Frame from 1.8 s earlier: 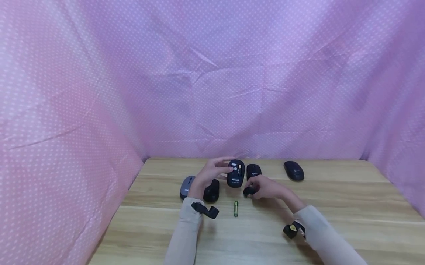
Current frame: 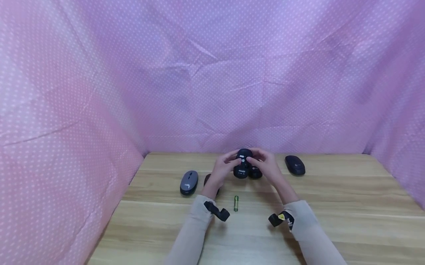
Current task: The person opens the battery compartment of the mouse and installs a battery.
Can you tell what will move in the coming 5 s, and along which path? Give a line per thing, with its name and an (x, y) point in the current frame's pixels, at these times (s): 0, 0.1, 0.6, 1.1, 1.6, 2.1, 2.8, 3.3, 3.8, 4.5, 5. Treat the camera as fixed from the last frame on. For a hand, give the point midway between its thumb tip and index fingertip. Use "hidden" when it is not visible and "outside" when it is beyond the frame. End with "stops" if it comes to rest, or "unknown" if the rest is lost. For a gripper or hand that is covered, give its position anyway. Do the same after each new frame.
black wireless mouse: (242, 166) (243, 166) (242, 162) (242, 163) (243, 163) (243, 164) (245, 166) (245, 165) (243, 166) (247, 161) (248, 154)

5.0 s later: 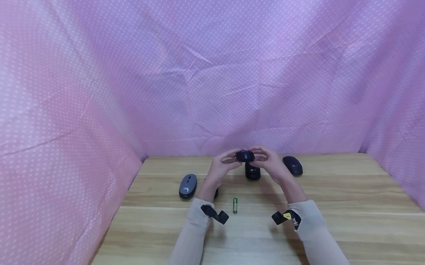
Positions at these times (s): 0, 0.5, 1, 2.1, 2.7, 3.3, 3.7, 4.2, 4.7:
black wireless mouse: (245, 156) (250, 159) (256, 159) (271, 168) stops
left hand: (240, 157) (247, 161) (254, 159) (268, 170) (267, 172) (266, 172) (266, 172) (269, 167) (282, 168)
right hand: (248, 157) (251, 159) (259, 159) (272, 172) (270, 173) (270, 173) (270, 173) (274, 168) (289, 163)

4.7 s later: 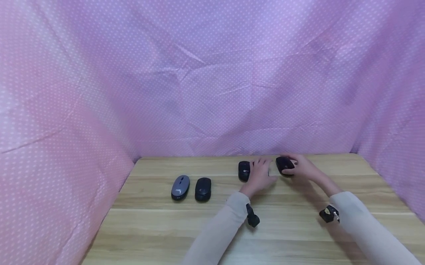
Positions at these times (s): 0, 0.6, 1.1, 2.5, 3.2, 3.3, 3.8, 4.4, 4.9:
black wireless mouse: (286, 166) (286, 167) (283, 170) (245, 166) (231, 168) (232, 168) (232, 169) (232, 172) (232, 175)
black curved battery cover: hidden hidden hidden (245, 154) (232, 158) (232, 158) (232, 158) (233, 158) (238, 156)
left hand: (275, 169) (280, 172) (280, 173) (244, 155) (230, 158) (230, 158) (230, 158) (231, 161) (233, 165)
right hand: (282, 164) (287, 169) (285, 173) (248, 154) (234, 159) (234, 160) (235, 159) (236, 161) (240, 158)

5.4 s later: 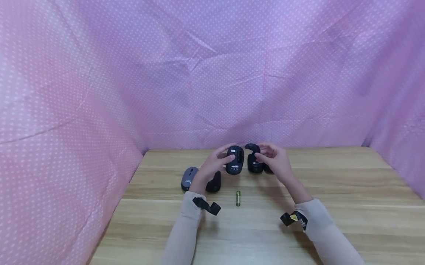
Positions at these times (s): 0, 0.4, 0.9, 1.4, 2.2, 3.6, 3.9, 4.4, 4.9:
black wireless mouse: (234, 160) (227, 154) stops
black curved battery cover: (252, 147) (247, 165) (249, 178) (251, 181) (251, 181) hidden hidden hidden hidden
left hand: (234, 151) (224, 145) (225, 146) stops
right hand: (255, 152) (249, 168) (251, 180) (252, 183) (251, 184) (236, 198) (235, 203) (238, 204) (236, 199)

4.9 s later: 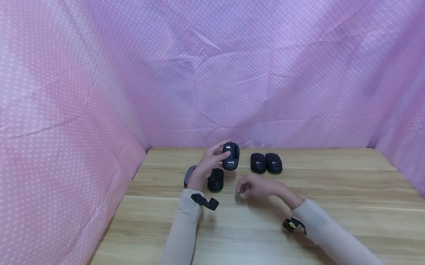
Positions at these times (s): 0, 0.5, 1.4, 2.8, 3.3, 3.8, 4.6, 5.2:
black wireless mouse: (230, 156) (238, 157) (239, 154) (241, 157) stops
green AA battery: (240, 193) (245, 167) (249, 148) (248, 150) stops
left hand: (229, 147) (237, 148) (237, 144) (241, 147) stops
right hand: (239, 198) (242, 164) (250, 146) stops

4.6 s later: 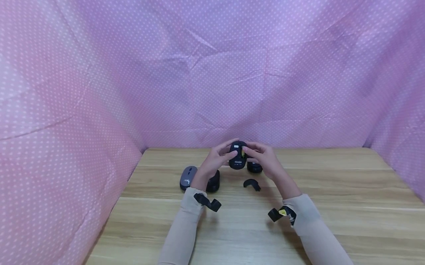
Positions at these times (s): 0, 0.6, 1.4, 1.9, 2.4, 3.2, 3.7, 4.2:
right hand: (243, 146) (244, 147) (245, 149) (246, 150) (244, 152) (248, 176) (251, 184) (251, 187)

